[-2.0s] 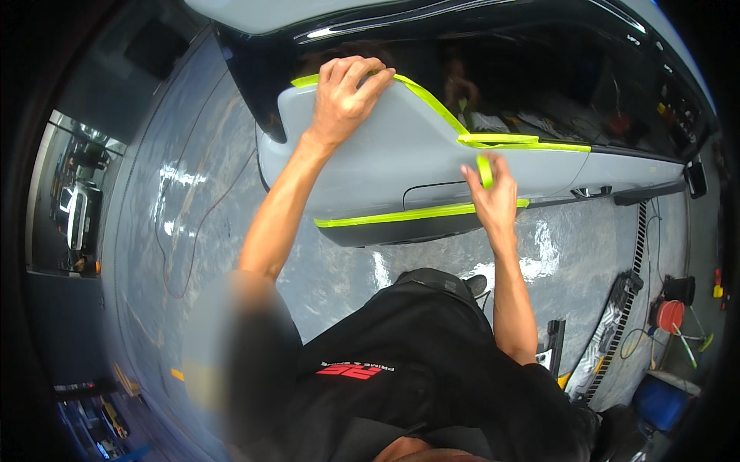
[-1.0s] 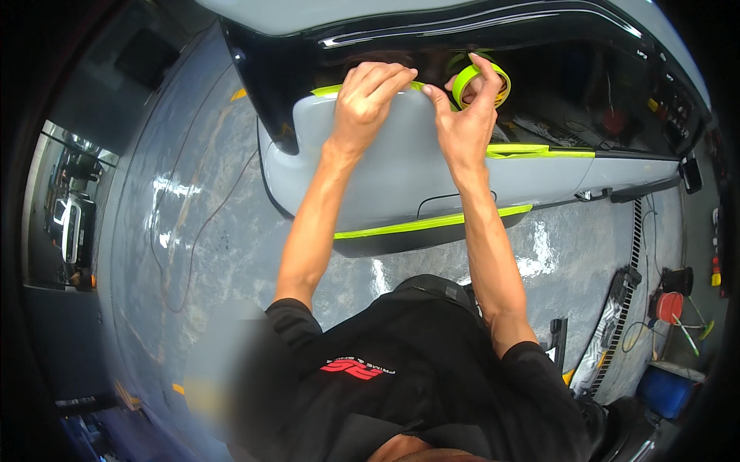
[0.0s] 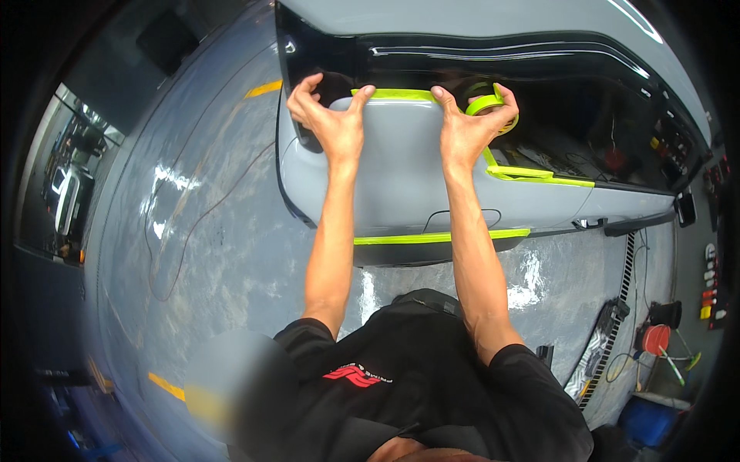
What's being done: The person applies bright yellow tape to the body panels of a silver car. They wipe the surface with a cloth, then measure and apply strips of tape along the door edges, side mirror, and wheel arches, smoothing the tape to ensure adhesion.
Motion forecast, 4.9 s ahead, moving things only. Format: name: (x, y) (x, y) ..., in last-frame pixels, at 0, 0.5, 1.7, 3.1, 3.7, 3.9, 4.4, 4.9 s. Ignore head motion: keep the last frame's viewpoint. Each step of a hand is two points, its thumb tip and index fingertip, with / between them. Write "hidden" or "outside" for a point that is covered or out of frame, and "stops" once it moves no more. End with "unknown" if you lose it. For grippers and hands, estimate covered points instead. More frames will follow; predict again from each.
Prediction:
roll of bright yellow tape: (491, 113) (515, 208) (624, 288) (663, 213) (643, 206) (630, 204) (631, 198) (640, 196)
left hand: (373, 89)/(324, 82) (455, 134)/(429, 99) (616, 266)/(618, 255) (664, 224)/(664, 215) (643, 211)/(641, 201) (631, 210)/(627, 199) (632, 206)/(631, 194) (640, 204)/(640, 193)
right hand: (437, 89)/(497, 86) (503, 200)/(524, 190) (640, 299)/(634, 274) (666, 211)/(665, 209) (670, 200)/(669, 201) stops

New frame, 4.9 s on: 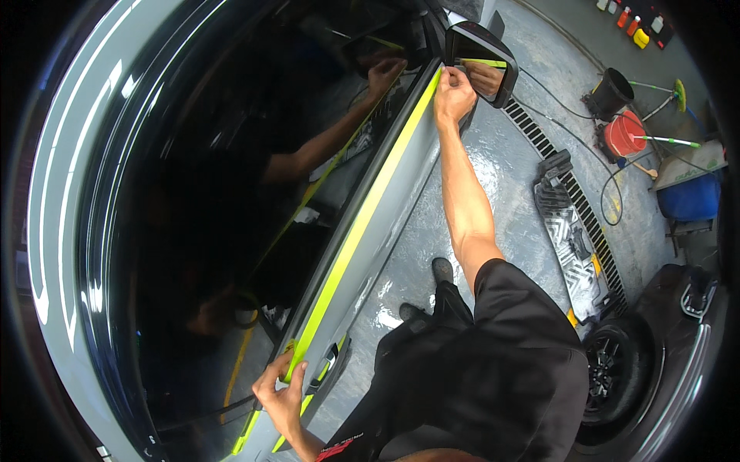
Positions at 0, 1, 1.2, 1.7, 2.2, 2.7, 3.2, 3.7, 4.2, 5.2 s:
roll of bright yellow tape: (290, 362) (323, 350) (327, 347) (327, 341) (317, 346) (314, 370) (309, 349) (315, 347) (305, 350) (303, 346)
left hand: (303, 366)/(288, 356) (330, 370)/(317, 358) (335, 369)/(322, 357) (333, 366)/(323, 352) (321, 365)/(312, 351) (316, 386)/(306, 370) (320, 353)/(311, 341) (322, 344)/(312, 336) (308, 337)/(303, 339) (306, 335)/(302, 332)
right hand: (443, 70)/(445, 70) (446, 56)/(450, 57) (446, 57)/(450, 58) (447, 61)/(447, 43) (441, 84)/(444, 69) (438, 78)/(441, 61) (442, 82)/(441, 64) (440, 82)/(440, 64) stops

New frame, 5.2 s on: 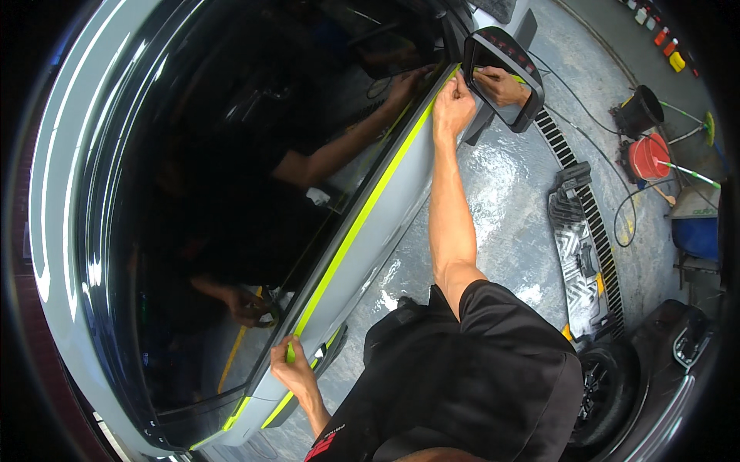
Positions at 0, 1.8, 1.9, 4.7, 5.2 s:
right hand: (450, 79)/(456, 72) (469, 27)/(469, 35) (463, 36)/(465, 50) (470, 41)/(465, 39) (473, 67)/(468, 47)

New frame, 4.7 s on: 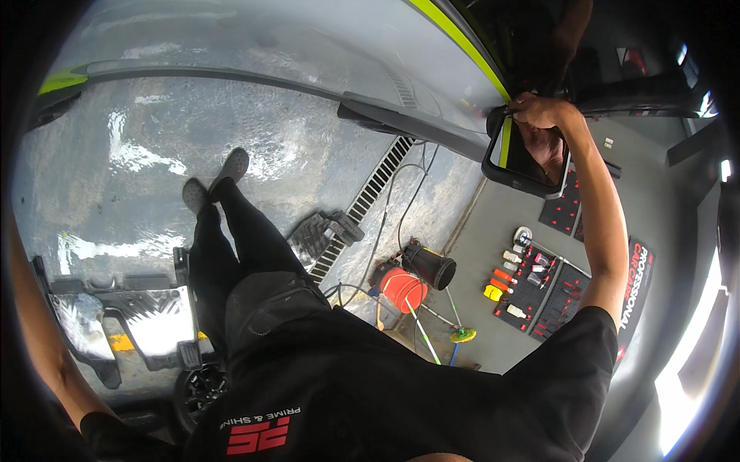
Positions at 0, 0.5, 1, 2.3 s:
right hand: (516, 115)/(510, 109) (498, 116)/(506, 111) (491, 115)/(505, 106) (495, 100)/(500, 92)

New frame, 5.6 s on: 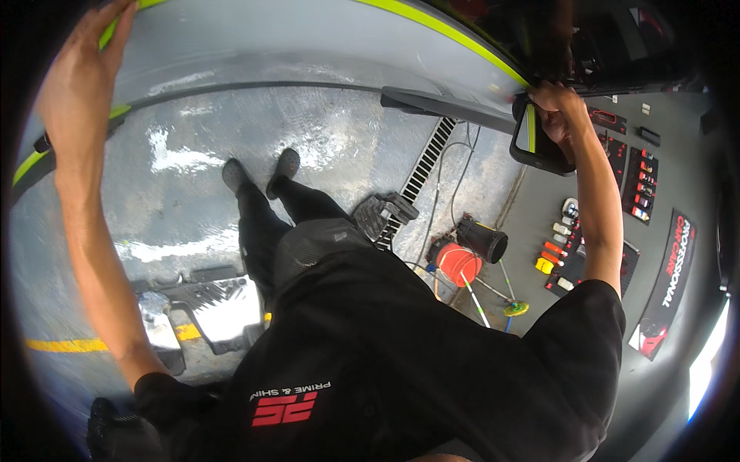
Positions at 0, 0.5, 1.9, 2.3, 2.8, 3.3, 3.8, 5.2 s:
roll of bright yellow tape: hidden (133, 11) hidden hidden hidden (106, 54) hidden hidden
right hand: (537, 101)/(537, 88) (514, 84)/(525, 85) (504, 68)/(515, 67) (501, 61)/(501, 59) (397, 10)/(446, 30) outside outside/(383, 2) outside

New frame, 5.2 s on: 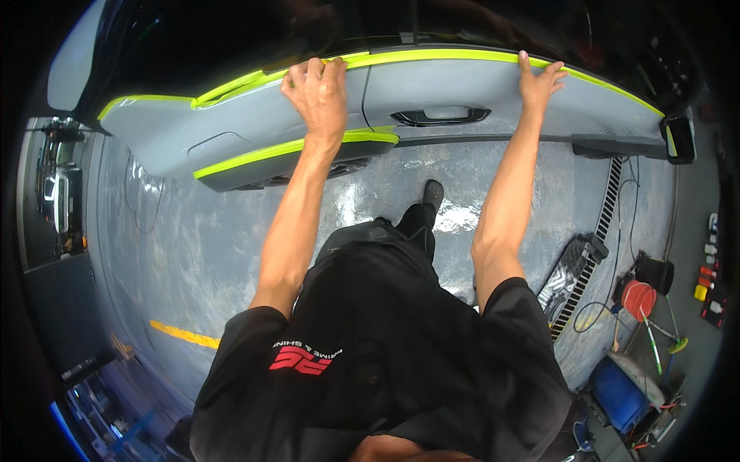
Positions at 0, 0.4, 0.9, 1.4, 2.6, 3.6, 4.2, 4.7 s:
roll of bright yellow tape: (321, 65) (310, 71) (310, 71) (310, 73) (329, 89) (373, 168) (480, 185) (500, 174)
left hand: (345, 67)/(340, 61) (345, 71)/(339, 67) (344, 68)/(338, 64) (344, 68)/(339, 63) (357, 82)/(350, 76) (384, 162)/(381, 159) (488, 185)/(485, 180) (506, 174)/(501, 167)
right hand: (516, 50)/(561, 64) (461, 46)/(515, 46) (415, 49)/(485, 38) (380, 56)/(458, 30) (370, 56)/(453, 27) (468, 73)/(495, 51) (639, 107)/(647, 108) (625, 120)/(633, 123)

